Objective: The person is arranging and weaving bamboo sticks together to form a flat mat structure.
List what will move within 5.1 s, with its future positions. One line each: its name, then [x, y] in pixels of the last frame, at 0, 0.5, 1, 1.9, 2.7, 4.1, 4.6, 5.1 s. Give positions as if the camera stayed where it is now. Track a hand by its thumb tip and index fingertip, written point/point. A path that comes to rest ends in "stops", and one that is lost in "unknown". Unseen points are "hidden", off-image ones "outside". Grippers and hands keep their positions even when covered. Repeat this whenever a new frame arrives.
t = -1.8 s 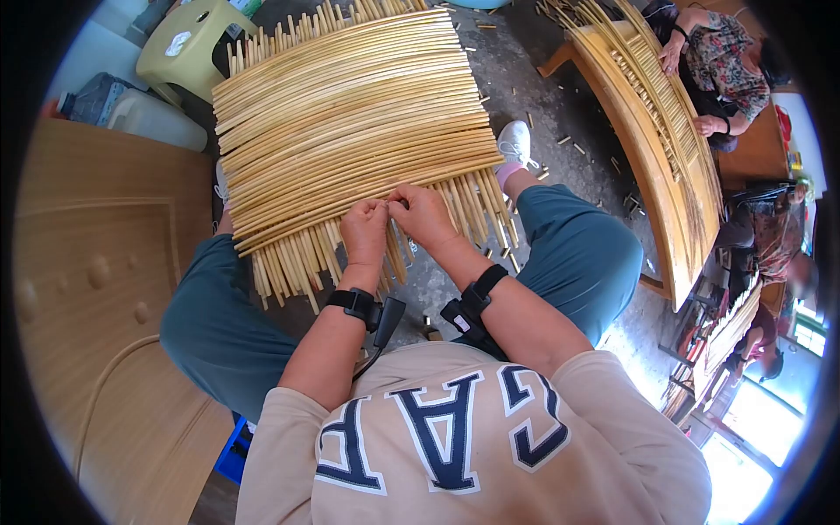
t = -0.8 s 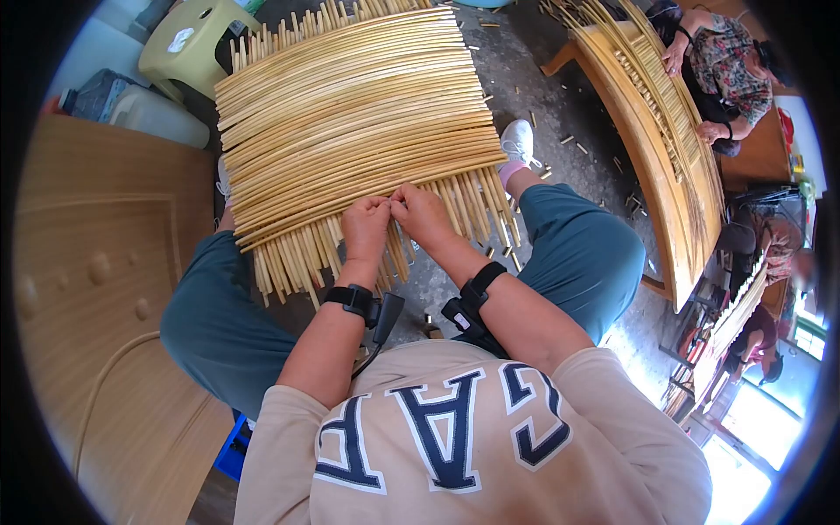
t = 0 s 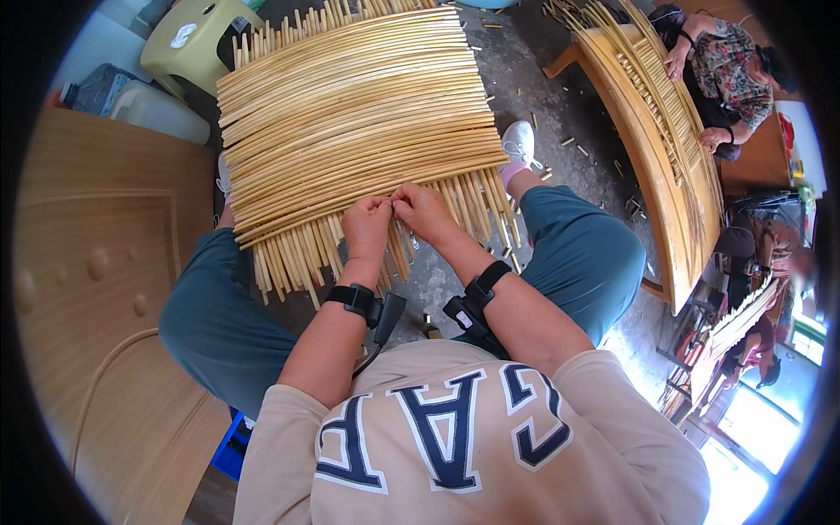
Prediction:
right hand: [394, 199]/[395, 199] [396, 196]/[399, 203] [393, 199]/[398, 200] [395, 199]/[395, 204] [400, 200]/[400, 205] [407, 217]/[406, 218] [409, 194]/[410, 196] [391, 195]/[395, 193]

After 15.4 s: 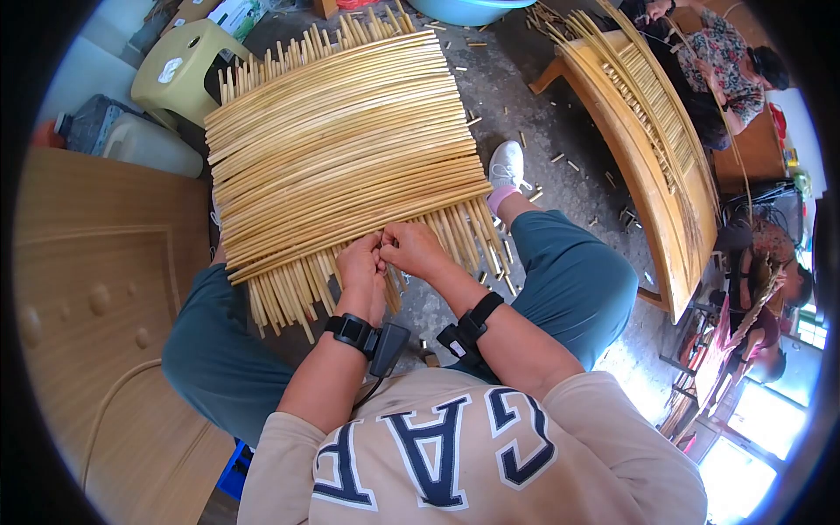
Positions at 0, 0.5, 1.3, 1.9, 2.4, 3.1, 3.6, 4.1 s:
right hand: [383, 243]/[391, 241] [384, 247]/[392, 245] [389, 250]/[393, 250] [384, 223]/[391, 221] [376, 234]/[376, 231] [380, 235]/[379, 232] [383, 230]/[387, 226] [384, 227]/[391, 226]

